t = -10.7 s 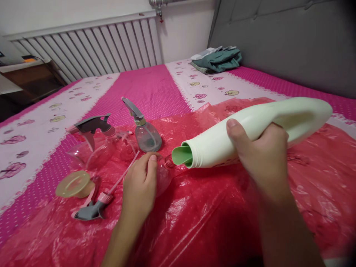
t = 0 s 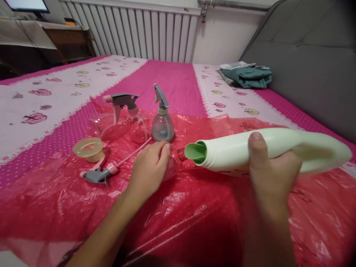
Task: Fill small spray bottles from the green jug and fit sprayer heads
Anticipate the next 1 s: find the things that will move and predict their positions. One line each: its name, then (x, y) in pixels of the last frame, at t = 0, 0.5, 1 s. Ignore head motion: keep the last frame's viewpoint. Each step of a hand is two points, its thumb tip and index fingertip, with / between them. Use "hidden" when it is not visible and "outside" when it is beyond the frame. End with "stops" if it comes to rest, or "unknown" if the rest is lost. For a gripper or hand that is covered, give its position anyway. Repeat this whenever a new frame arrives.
clear pink bottle without sprayer head: (169, 165) (160, 162) hidden
left hand: (168, 145)/(170, 158) (150, 138)/(161, 146) unknown

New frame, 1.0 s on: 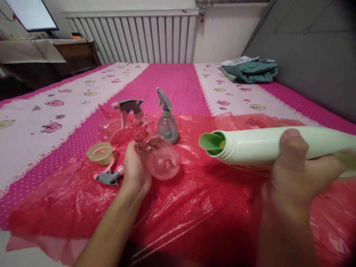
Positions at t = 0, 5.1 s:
pale green jug: (295, 142) (287, 145)

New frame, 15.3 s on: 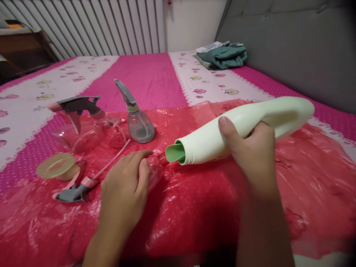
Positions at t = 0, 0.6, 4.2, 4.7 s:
right hand: (219, 116)/(227, 124) (217, 115)/(226, 124) (222, 120)/(224, 117) (224, 113)/(229, 116)

